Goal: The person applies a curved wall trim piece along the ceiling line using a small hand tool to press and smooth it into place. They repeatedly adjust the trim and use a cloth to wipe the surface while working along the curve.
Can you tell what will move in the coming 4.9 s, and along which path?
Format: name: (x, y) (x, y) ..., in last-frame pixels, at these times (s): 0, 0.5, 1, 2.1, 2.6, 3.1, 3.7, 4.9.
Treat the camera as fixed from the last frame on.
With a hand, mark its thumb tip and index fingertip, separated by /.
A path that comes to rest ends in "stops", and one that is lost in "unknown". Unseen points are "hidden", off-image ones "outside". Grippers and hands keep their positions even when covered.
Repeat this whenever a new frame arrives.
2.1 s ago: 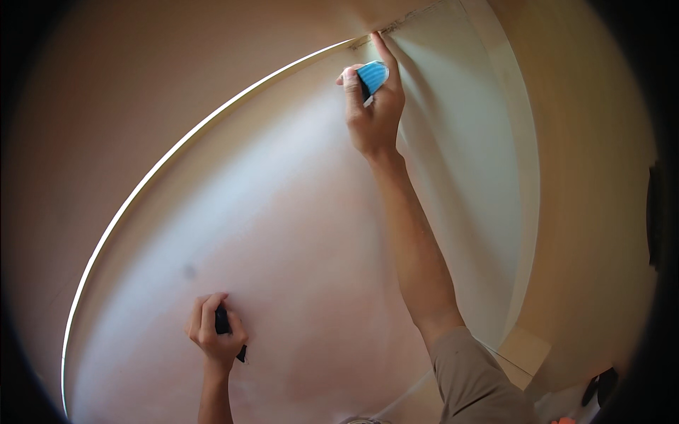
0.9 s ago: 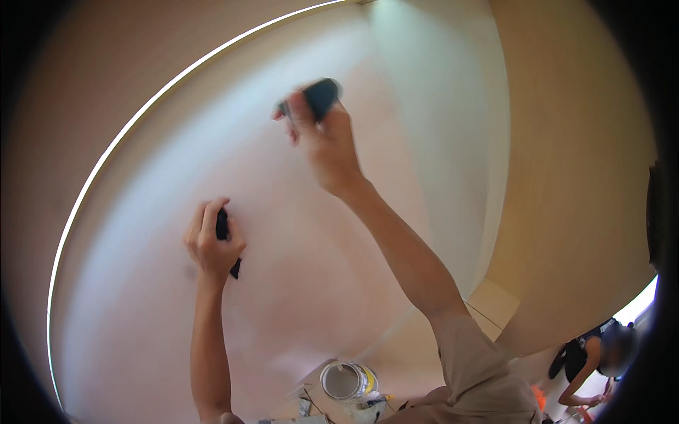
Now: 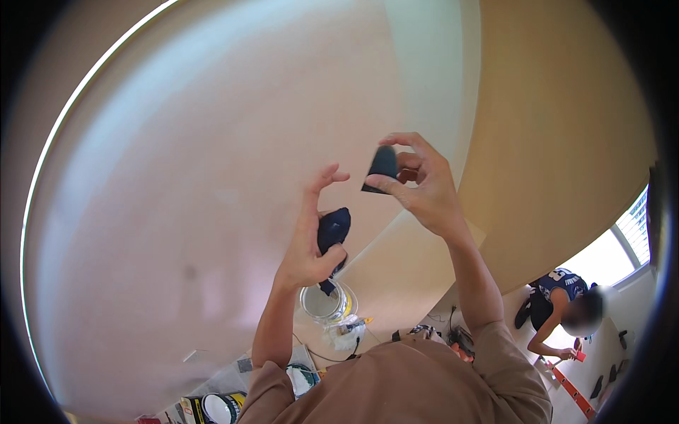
small blue plastic scraper: (381, 171) (350, 201) (362, 213) (184, 148) (195, 155) (199, 154) (196, 158) (201, 149)
dark navy cloth: (333, 233) (334, 245) (352, 245) outside outside outside outside outside
left hand: (336, 248)/(333, 165) (346, 248)/(344, 197) (368, 247)/(357, 208) (192, 157)/(170, 143) (200, 164)/(178, 150) (204, 165)/(182, 150) (201, 168)/(181, 153) (206, 161)/(189, 145)
right hand: (372, 177)/(382, 145) (348, 202)/(343, 170) (362, 220)/(365, 212) outside outside outside outside outside

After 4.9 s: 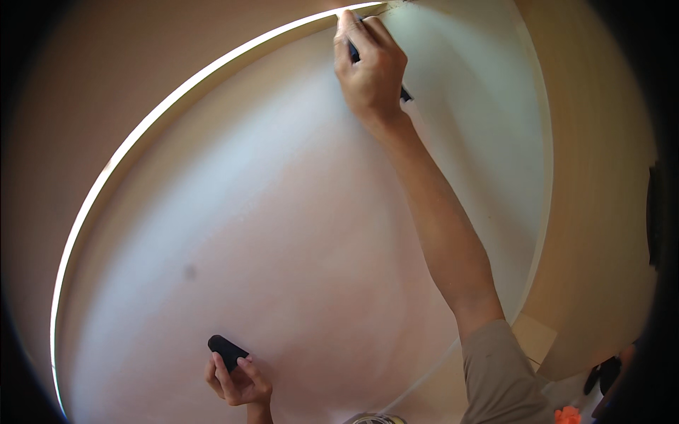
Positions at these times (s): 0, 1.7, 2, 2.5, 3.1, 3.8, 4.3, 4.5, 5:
small blue plastic scraper: (228, 351) (234, 350) (232, 347) (226, 357) (232, 359) (290, 175) outside outside outside
dark navy cloth: (356, 51) (359, 56) (336, 65) (340, 46) (384, 64) (375, 338) (269, 326) (275, 330) (279, 328)
left hand: (236, 360)/(213, 351) (240, 361)/(217, 351) (239, 357)/(218, 346) (229, 364)/(211, 354) (233, 367)/(211, 356) (343, 327)/(343, 311) (232, 306)/(219, 294) (238, 321)/(222, 312) (239, 327)/(222, 319)
right hand: (342, 29)/(337, 10) (343, 30)/(339, 17) (317, 40)/(313, 23) (327, 17)/(331, 2) (367, 53)/(369, 40) (342, 331)/(329, 317) (379, 4)/outside outside outside

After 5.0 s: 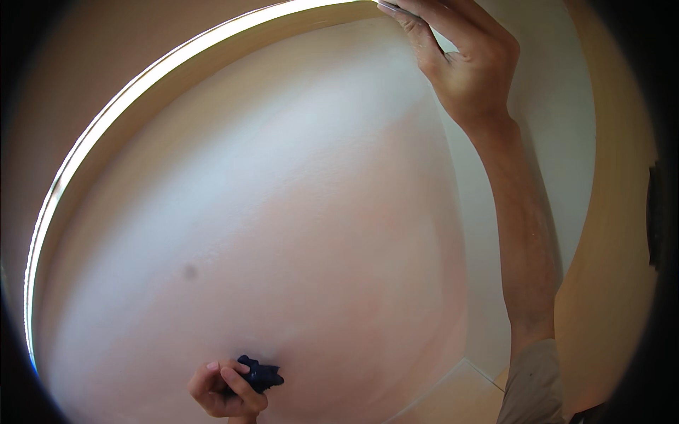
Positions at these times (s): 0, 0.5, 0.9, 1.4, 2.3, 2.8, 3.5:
small blue plastic scraper: (390, 5) (387, 3) outside (389, 29) (389, 30) (375, 29) (383, 26)
right hand: (398, 4)/outside (402, 4)/outside outside (399, 24)/(381, 16) (407, 41)/(379, 19) (406, 46)/(376, 21) (407, 43)/(383, 18)

